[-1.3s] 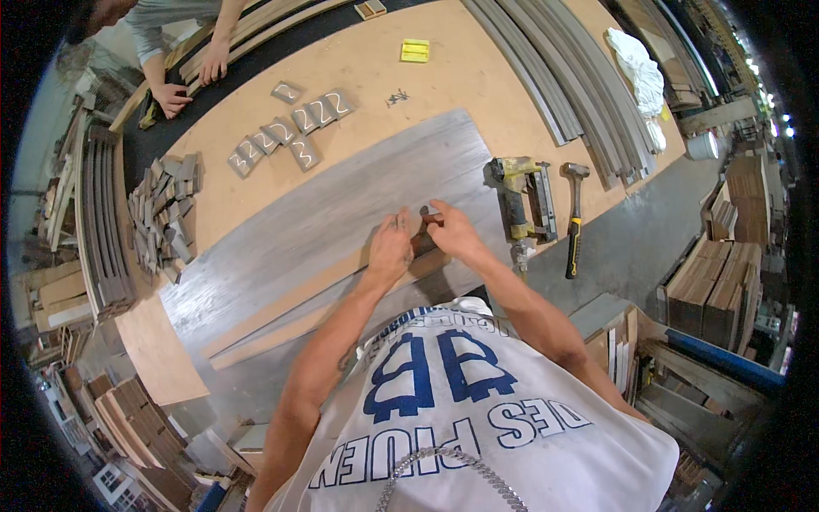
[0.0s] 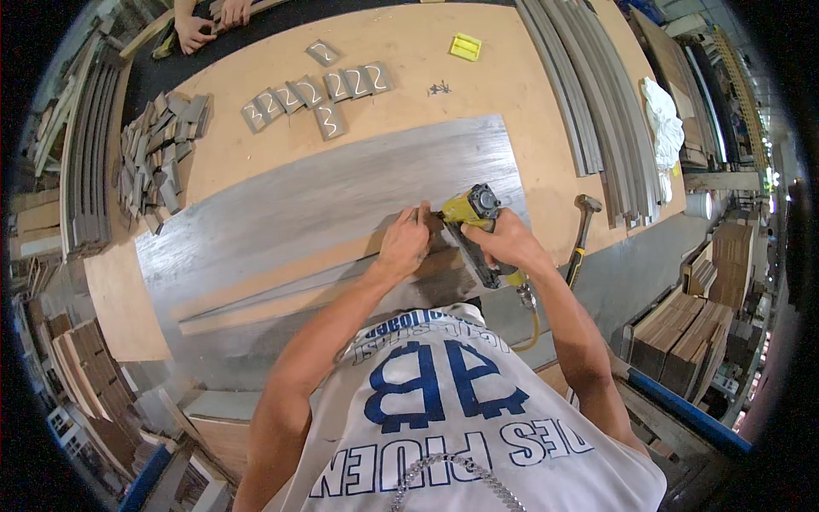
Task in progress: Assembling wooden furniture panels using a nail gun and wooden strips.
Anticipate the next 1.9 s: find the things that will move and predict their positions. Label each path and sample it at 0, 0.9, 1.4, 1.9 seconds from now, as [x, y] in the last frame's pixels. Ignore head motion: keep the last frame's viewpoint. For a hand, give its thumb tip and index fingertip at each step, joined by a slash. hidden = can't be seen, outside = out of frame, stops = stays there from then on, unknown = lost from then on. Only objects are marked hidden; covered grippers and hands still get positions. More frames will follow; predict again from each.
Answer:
yellow-green pneumatic nail gun: [477, 228] [479, 238] [496, 244] [452, 235]
left hand: [423, 239]/[422, 203] [425, 248]/[424, 203] [411, 250]/[401, 220] [406, 251]/[406, 233]
right hand: [469, 232]/[480, 244] [469, 244]/[486, 254] [485, 246]/[505, 250] [438, 241]/[453, 253]

